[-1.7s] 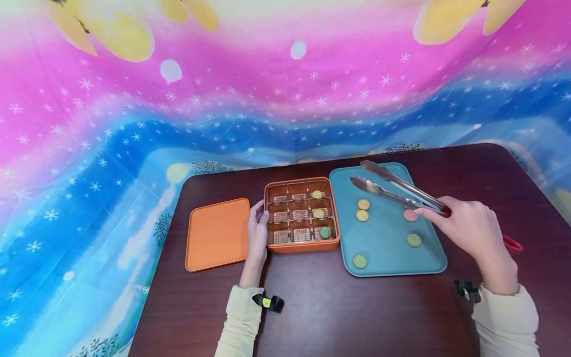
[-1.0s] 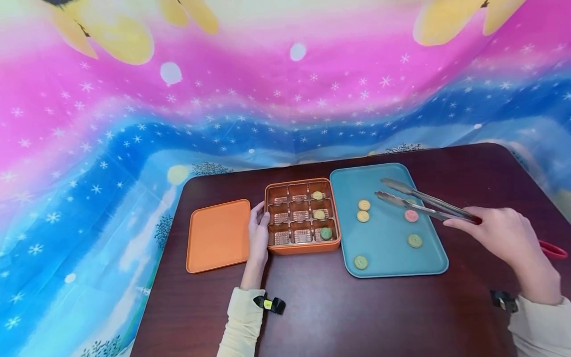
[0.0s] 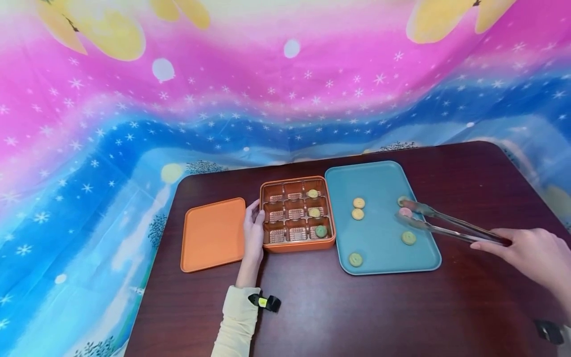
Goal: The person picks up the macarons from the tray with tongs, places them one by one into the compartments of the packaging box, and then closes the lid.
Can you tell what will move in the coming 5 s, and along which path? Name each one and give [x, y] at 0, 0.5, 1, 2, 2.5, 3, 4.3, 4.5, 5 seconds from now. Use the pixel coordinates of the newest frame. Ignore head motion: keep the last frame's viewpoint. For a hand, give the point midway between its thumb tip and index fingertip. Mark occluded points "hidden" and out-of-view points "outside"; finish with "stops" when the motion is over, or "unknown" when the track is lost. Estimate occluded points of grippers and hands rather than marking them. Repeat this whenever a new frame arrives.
metal tongs with red handle: [482, 235] [483, 235] [482, 237] [465, 221] [443, 209] [416, 201] [355, 198] [352, 198] [349, 200]
pink macaron: [405, 212] [406, 211] [405, 210] [390, 192] [370, 181] [348, 176] [297, 179] [295, 179] [294, 185]
right hand: [485, 247] [485, 246] [484, 243] [471, 227] [445, 216] [419, 208] [363, 209] [360, 209] [357, 212]

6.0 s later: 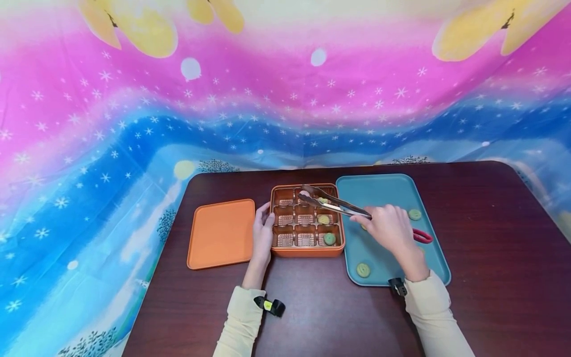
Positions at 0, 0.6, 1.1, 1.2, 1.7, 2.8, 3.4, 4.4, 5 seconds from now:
metal tongs with red handle: [358, 211] [359, 209] [365, 209] [367, 208] [386, 205] [421, 215] [430, 221] [440, 230] [437, 239]
right hand: [364, 223] [366, 223] [371, 221] [373, 221] [396, 219] [429, 229] [434, 233] [447, 237] [441, 247]

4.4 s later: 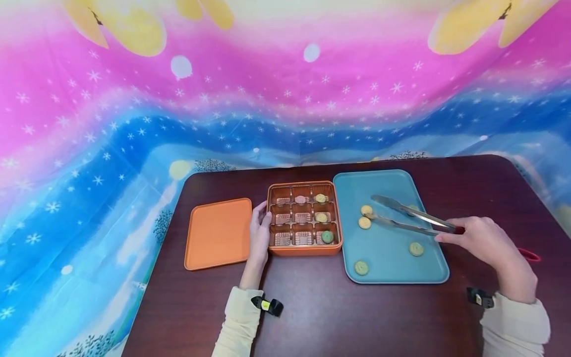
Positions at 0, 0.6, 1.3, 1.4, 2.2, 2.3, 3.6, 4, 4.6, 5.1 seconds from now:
metal tongs with red handle: [438, 226] [436, 235] [436, 235] [437, 234] [440, 228] [440, 228] [424, 226] [424, 224] [423, 217] [414, 217]
yellow macaron: [367, 210] [367, 210] [367, 210] [367, 209] [363, 200] [359, 199] [367, 197] [369, 193] hidden hidden
right hand: [445, 233] [439, 243] [441, 247] [442, 247] [441, 241] [440, 241] [424, 238] [424, 235] [424, 229] [417, 229]

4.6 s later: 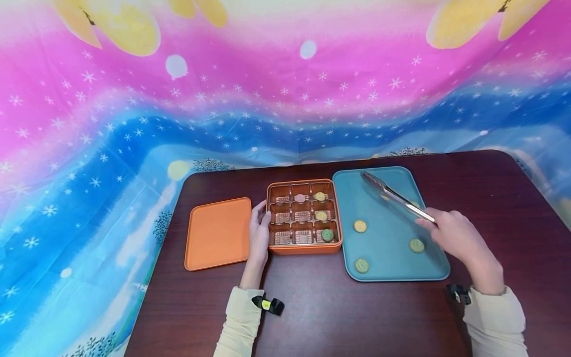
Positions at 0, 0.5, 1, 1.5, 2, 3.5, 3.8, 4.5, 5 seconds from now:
metal tongs with red handle: [423, 214] [414, 214] [403, 211] [389, 209] [373, 209] [343, 218] [338, 220] [338, 220] [349, 216]
right hand: [424, 226] [417, 227] [409, 223] [393, 220] [377, 218] [349, 228] [344, 229] [344, 228] [354, 228]

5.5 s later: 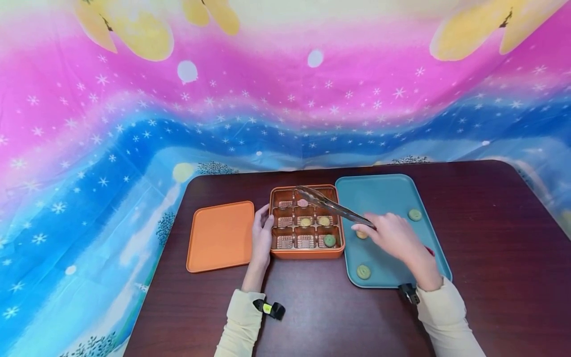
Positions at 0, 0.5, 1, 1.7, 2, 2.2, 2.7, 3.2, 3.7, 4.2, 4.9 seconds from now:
metal tongs with red handle: [359, 219] [366, 219] [367, 217] [391, 216] [398, 218] [404, 219] [416, 222] [421, 224] [428, 223] [449, 220] [472, 228]
right hand: [366, 232] [370, 232] [371, 230] [391, 225] [398, 226] [405, 228] [415, 229] [419, 231] [427, 231] [446, 230] [467, 235]

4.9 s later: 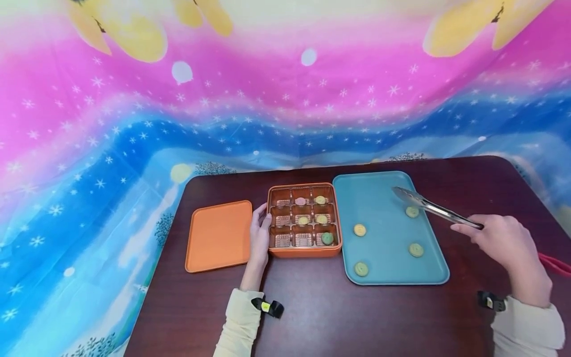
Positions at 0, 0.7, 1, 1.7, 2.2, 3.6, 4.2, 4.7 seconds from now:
metal tongs with red handle: [468, 223] [477, 228] [479, 230] [483, 234] [480, 231] [443, 225] [424, 226] [400, 232]
green macaron: [411, 211] [411, 211] [411, 211] [413, 210] [410, 206] [370, 201] [354, 205] [332, 218]
right hand: [463, 231] [472, 236] [475, 240] [482, 242] [478, 238] [436, 229] [419, 233] [400, 245]

